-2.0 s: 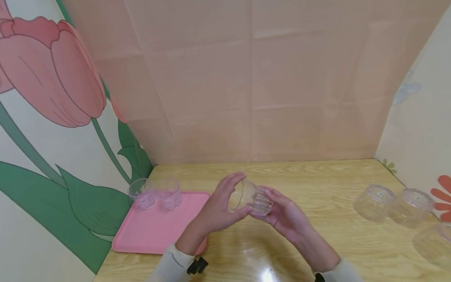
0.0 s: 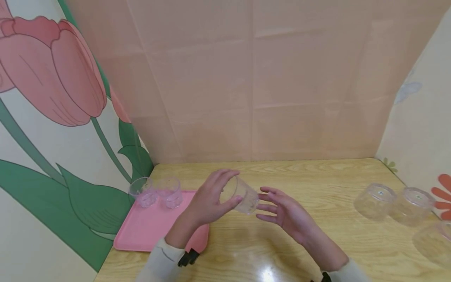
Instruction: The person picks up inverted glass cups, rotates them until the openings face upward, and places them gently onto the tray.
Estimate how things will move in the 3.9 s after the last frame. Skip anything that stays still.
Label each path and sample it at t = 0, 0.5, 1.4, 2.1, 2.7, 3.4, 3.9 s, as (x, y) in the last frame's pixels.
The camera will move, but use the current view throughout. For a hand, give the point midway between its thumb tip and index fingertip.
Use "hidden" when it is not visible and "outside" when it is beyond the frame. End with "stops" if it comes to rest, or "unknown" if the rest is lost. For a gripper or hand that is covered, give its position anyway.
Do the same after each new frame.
clear glass cup: (240, 196) (231, 196) (214, 196) (203, 195) (200, 193) (195, 193) (195, 194)
left hand: (249, 186) (241, 187) (225, 187) (215, 185) (213, 185) stops
right hand: (272, 191) (283, 193) (310, 192) (333, 188) (349, 188) (367, 186) (374, 186)

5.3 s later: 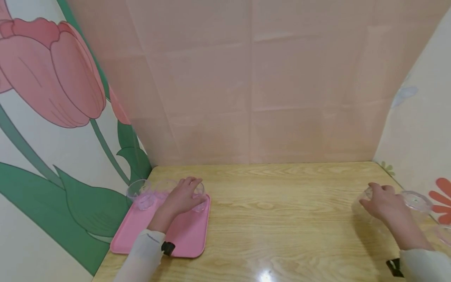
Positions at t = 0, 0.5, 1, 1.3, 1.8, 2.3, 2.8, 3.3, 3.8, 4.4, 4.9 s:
clear glass cup: (373, 204) (373, 203) (372, 204) (372, 204) (367, 200) (355, 197) (343, 196) (332, 196) (320, 196) (308, 197) (294, 199)
left hand: (213, 189) (214, 188) (215, 188) (215, 188) (216, 186) (218, 183) (220, 183) (223, 185) (226, 186) (228, 189) (231, 191)
right hand: (376, 191) (374, 192) (375, 192) (375, 192) (371, 188) (363, 185) (354, 185) (346, 185) (334, 185) (322, 186) (311, 188)

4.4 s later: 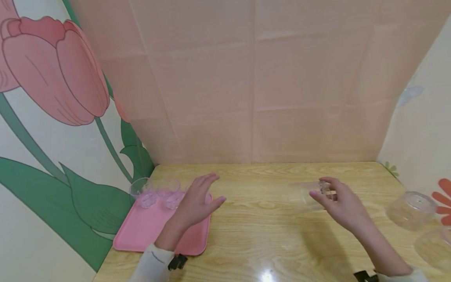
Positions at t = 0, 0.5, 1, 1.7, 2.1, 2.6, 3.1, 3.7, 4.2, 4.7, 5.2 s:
clear glass cup: (310, 197) (297, 198) (288, 200) (276, 202) (272, 202) (265, 203) (259, 203) (256, 203) stops
left hand: (231, 187) (234, 189) (236, 191) (241, 193) (244, 194) (247, 196) (250, 198) (254, 200) (256, 200) stops
right hand: (324, 185) (313, 188) (305, 189) (293, 190) (288, 190) (281, 191) (276, 191) (272, 192) (269, 194) stops

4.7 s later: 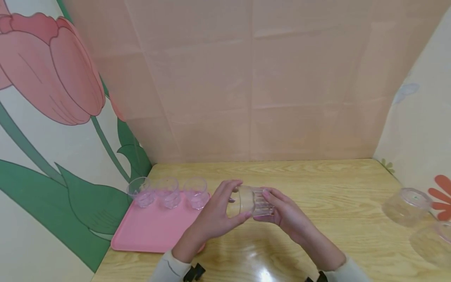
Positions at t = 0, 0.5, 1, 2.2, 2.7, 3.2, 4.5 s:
clear glass cup: (253, 202) (252, 202) (244, 203) (223, 205) (210, 207) (196, 207) (161, 213)
left hand: (256, 197) (256, 197) (251, 197) (233, 200) (221, 201) (207, 202) (172, 205)
right hand: (268, 192) (267, 193) (272, 191) (298, 187) (309, 188) (326, 188) (384, 199)

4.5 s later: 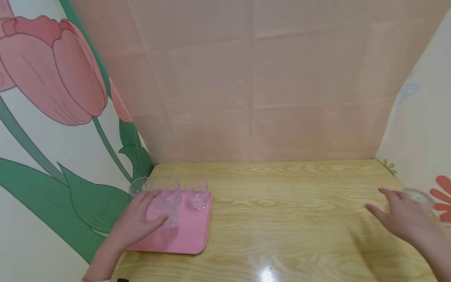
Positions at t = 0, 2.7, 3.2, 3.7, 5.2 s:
clear glass cup: (163, 211) (129, 220) (128, 220) stops
left hand: (174, 204) (141, 209) (139, 209) (140, 209) (139, 203)

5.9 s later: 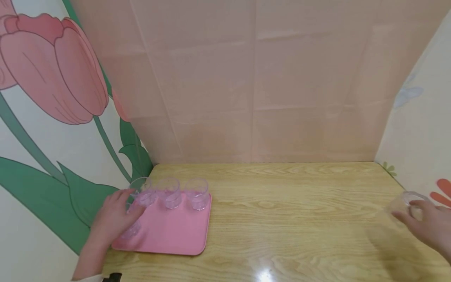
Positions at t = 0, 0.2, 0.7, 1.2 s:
clear glass cup: (395, 226) (387, 223) (371, 216) hidden
left hand: (148, 198) (152, 197) (162, 196) unknown
right hand: (412, 205) (405, 204) (389, 200) unknown

